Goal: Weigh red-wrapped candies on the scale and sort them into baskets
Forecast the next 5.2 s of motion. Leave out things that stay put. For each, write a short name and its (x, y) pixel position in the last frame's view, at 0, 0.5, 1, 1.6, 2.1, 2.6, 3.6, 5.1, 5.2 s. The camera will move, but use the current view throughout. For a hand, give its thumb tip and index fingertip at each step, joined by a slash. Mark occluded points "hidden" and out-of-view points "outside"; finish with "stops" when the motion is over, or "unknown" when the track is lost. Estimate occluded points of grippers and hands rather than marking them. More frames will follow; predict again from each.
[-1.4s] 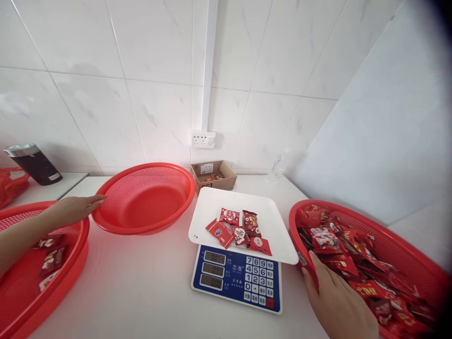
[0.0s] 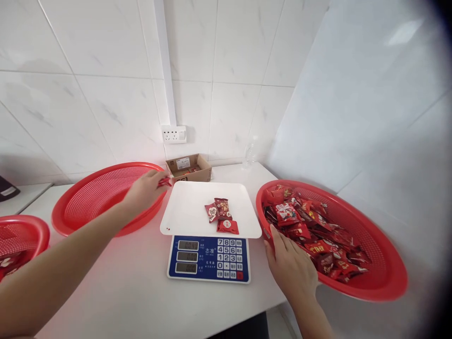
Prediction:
red basket full of candies: (328, 237) (328, 237) (327, 238) (322, 233) (314, 232) stops
pair of red candy packets: (165, 181) (124, 213) stops
bunch of red and brown candies: (222, 216) (225, 216) (227, 205) (177, 210) (130, 215) stops
red candy with white lettering: hidden hidden hidden hidden hidden hidden (199, 220) (192, 226) (194, 231)
left hand: (170, 186)/(168, 178) (225, 229)/(227, 205) (227, 213)/(228, 205) (151, 201)/(154, 192) (188, 218)/(190, 210) (185, 214)/(188, 207) (191, 215)/(200, 205) (181, 219)/(184, 212) (182, 225)/(181, 223)
right hand: (270, 239)/(271, 226) (269, 239)/(272, 227) (271, 241)/(271, 228) (273, 239)/(272, 225) (266, 222)/(265, 217) (266, 221)/(267, 216) (197, 206)/(194, 202) (200, 220)/(206, 235) (204, 219)/(210, 236)

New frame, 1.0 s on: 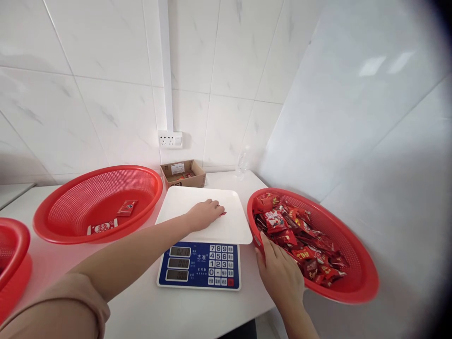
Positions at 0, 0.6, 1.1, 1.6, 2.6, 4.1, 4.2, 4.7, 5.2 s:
red basket full of candies: (311, 243) (306, 238) (299, 238) stops
bunch of red and brown candies: (220, 211) (170, 215) (121, 219) stops
red candy with white lettering: hidden hidden hidden hidden (193, 225) (187, 230) (189, 235) (190, 244) (184, 240)
orange-red candy: hidden hidden hidden hidden hidden (163, 228) (163, 231) (162, 254) (153, 252)
left hand: (220, 219)/(221, 211) (145, 205)/(148, 196) (182, 222)/(183, 215) (180, 218)/(183, 212) (185, 219)/(194, 210) (176, 223)/(179, 217) (177, 229)/(176, 227) (184, 259)/(176, 269) (172, 256)/(169, 267)
right hand: (260, 246)/(261, 234) (263, 245)/(261, 231) (256, 229)/(256, 223) (256, 227)/(257, 223) (192, 211)/(189, 207) (195, 224)/(200, 240) (199, 223)/(204, 240) (192, 212)/(199, 237) (181, 227)/(191, 246)

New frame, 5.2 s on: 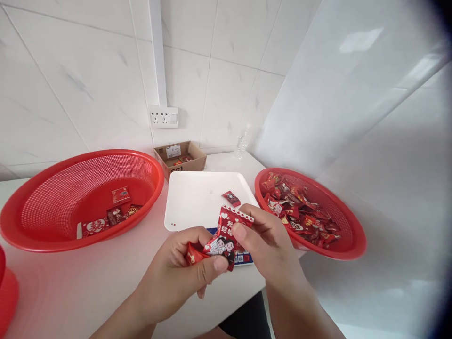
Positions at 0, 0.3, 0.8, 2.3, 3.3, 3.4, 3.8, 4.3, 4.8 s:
red candy with white lettering: (230, 235) (229, 241) (231, 242) (237, 253) (238, 271) (237, 271) (224, 260) (219, 205) (219, 205)
orange-red candy: (194, 254) (188, 255) (190, 264) (184, 264) (184, 273) (185, 270) (185, 233) (185, 212) (194, 216)
left hand: (227, 258)/(214, 267) (218, 251)/(218, 266) (224, 260)/(219, 272) (215, 261)/(216, 257) (213, 274)/(212, 277) (209, 268)/(209, 275) (195, 239)/(197, 256) (192, 208)/(186, 186) (192, 211)/(192, 194)
right hand: (229, 222)/(238, 241) (226, 232)/(245, 253) (225, 248)/(233, 263) (254, 250)/(240, 243) (247, 227)/(246, 253) (248, 227)/(249, 252) (252, 237)/(258, 260) (235, 199)/(232, 200) (229, 210)/(223, 200)

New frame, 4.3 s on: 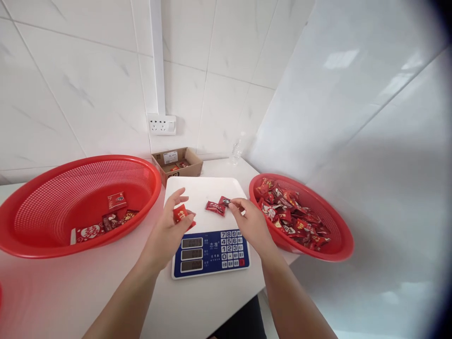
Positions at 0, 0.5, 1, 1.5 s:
orange-red candy: (182, 216) (190, 220) stops
left hand: (189, 211)/(183, 190) (189, 215)/(189, 198) (196, 224)/(194, 206) (198, 227)/(197, 210)
right hand: (230, 203)/(228, 204) (224, 214)/(218, 205) (269, 215)/(260, 203) (275, 196)/(274, 188)

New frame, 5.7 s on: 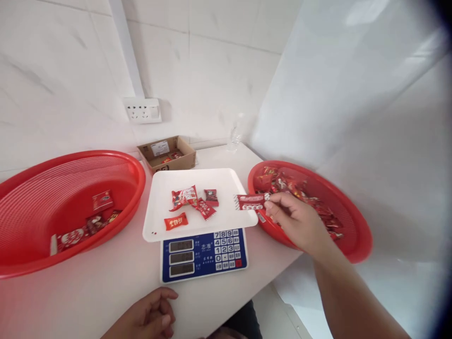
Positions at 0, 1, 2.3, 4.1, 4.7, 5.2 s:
large red plastic basket: (65, 209) (65, 209) (65, 209) (35, 236) (10, 245) (10, 245)
red and white candy packet: (184, 197) (184, 197) (184, 197) (184, 197) (189, 196) (155, 202)
maroon candy bar with white ends: (251, 202) (195, 225) stops
left hand: (170, 313)/(177, 304) (173, 313)/(173, 318) unknown
right hand: (264, 203)/(262, 210) (264, 234)/(259, 228) unknown

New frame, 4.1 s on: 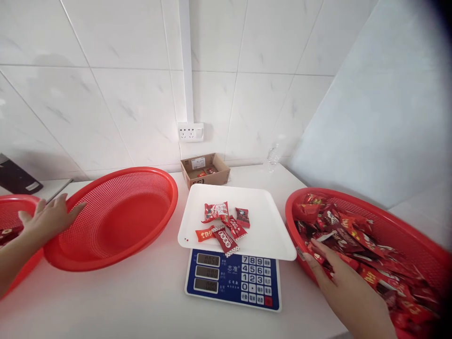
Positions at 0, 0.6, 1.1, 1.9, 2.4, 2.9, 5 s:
orange-red candy: (206, 234) (206, 234) (206, 234) (198, 211) (193, 194) (127, 237) hidden
red and white candy packet: (216, 211) (222, 209) (192, 209) (132, 208) stops
left hand: (89, 195)/(73, 195) (222, 221)/(225, 206) (180, 205)/(175, 186) (255, 232)/(255, 217) (205, 194)/(202, 187) (208, 221)/(211, 203) unknown

